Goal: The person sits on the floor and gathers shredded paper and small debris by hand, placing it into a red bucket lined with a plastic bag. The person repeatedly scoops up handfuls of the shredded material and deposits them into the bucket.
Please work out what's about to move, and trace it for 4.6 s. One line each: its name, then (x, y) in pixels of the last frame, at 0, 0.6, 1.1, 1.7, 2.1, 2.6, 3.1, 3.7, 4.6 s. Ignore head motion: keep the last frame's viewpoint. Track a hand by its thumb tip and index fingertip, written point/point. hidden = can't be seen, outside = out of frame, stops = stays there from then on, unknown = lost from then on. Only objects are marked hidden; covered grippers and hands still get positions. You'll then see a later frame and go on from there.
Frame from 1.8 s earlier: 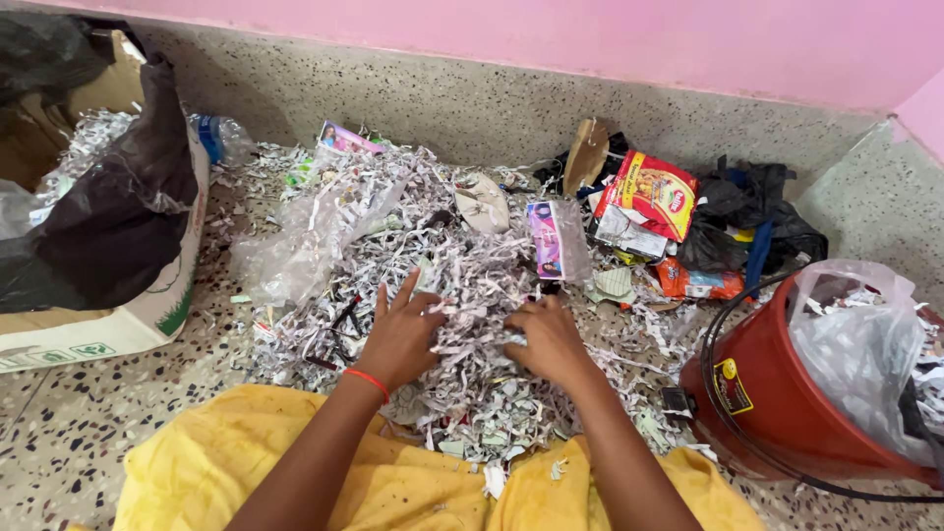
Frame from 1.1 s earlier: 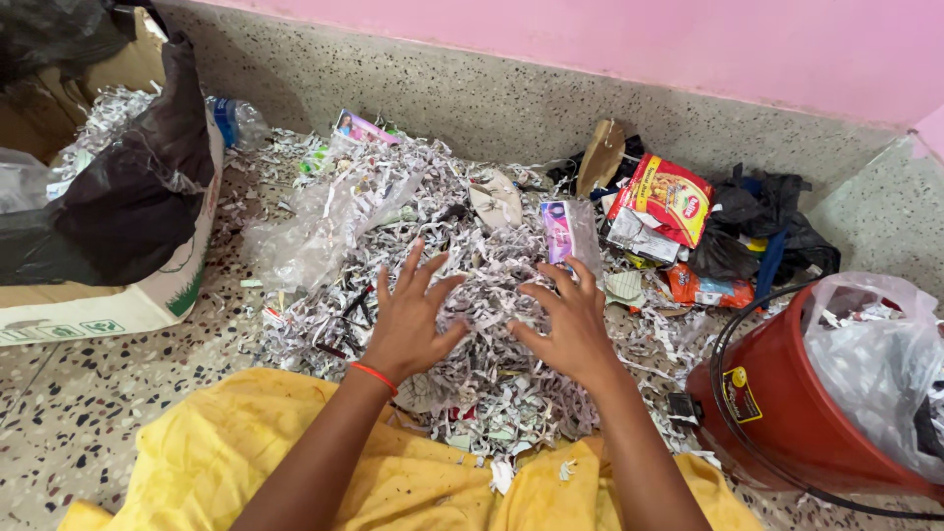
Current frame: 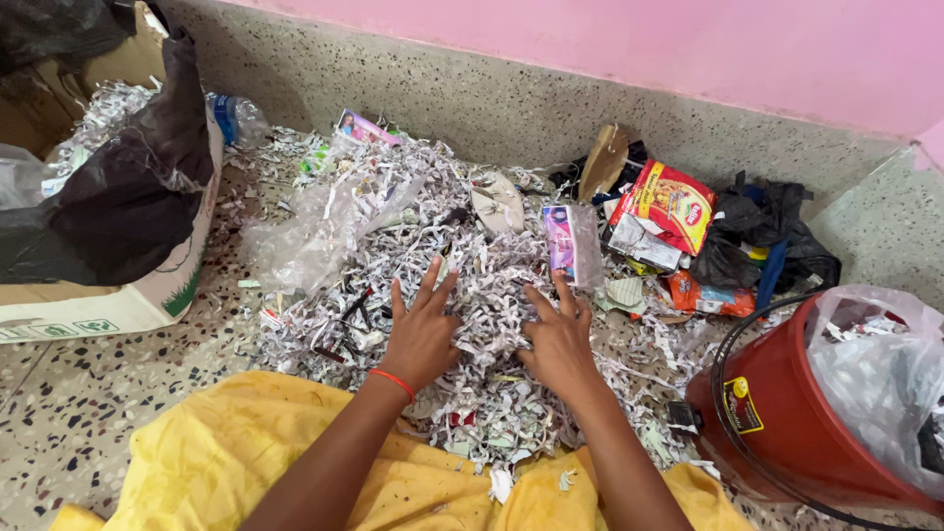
bunch of shredded paper: (490, 333) (555, 262) (616, 229) (680, 183) (710, 124) (693, 179) (740, 212) outside hidden
left hand: (448, 351)/(446, 344) (480, 252)/(474, 247) (521, 142)/(515, 133) (548, 90)/(547, 84) (622, 5)/(628, 2) (650, 89)/(651, 85) (684, 142)/(682, 135) outside unknown
right hand: (522, 357)/(529, 343) (596, 274)/(600, 246) (657, 207)/(650, 172) (724, 160)/(719, 129) (753, 82)/(750, 59) (715, 140)/(711, 93) (736, 181)/(726, 137) outside unknown

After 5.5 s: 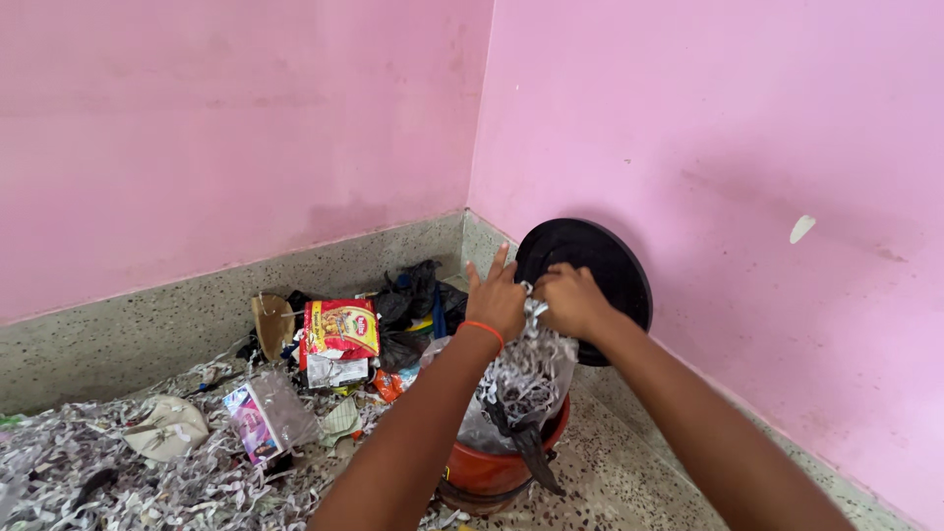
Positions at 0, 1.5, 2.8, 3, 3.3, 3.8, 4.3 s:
bunch of shredded paper: (531, 361) (495, 380) (501, 404) stops
clear plastic liner bag: (504, 406) (504, 406) (505, 409) (510, 402) (490, 393) stops
left hand: (514, 311)/(517, 301) (476, 398)/(469, 394) (480, 370)/(478, 346) (467, 371)/(461, 347) (493, 355)/(482, 315) (441, 361)/(426, 315) (299, 415)/(274, 371)
right hand: (546, 323)/(535, 301) (499, 412)/(501, 400) (528, 376)/(511, 344) (546, 373)/(546, 344) (508, 368)/(509, 323) (459, 372)/(467, 325) (338, 421)/(342, 369)

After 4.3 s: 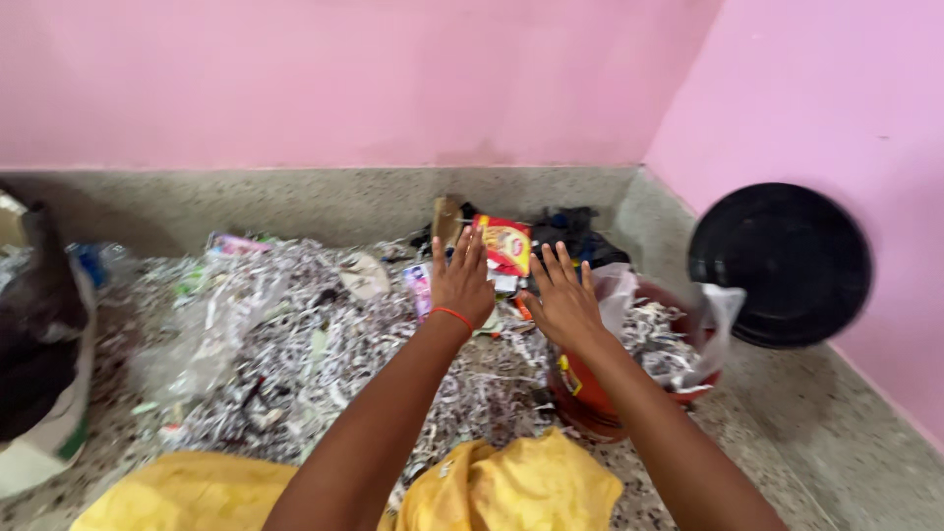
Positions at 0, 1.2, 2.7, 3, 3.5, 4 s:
clump of shredded paper: hidden (361, 385) (366, 387) (378, 388) (374, 378) (380, 391)
left hand: (492, 282)/(480, 242) (339, 398)/(331, 389) (379, 401)/(369, 361) (368, 419)/(362, 383) (355, 398)/(353, 394) (359, 418)/(355, 387)
right hand: (524, 296)/(536, 257) (369, 411)/(373, 373) (370, 412)/(364, 367) (395, 410)/(387, 367) (398, 382)/(392, 369) (401, 413)/(387, 375)

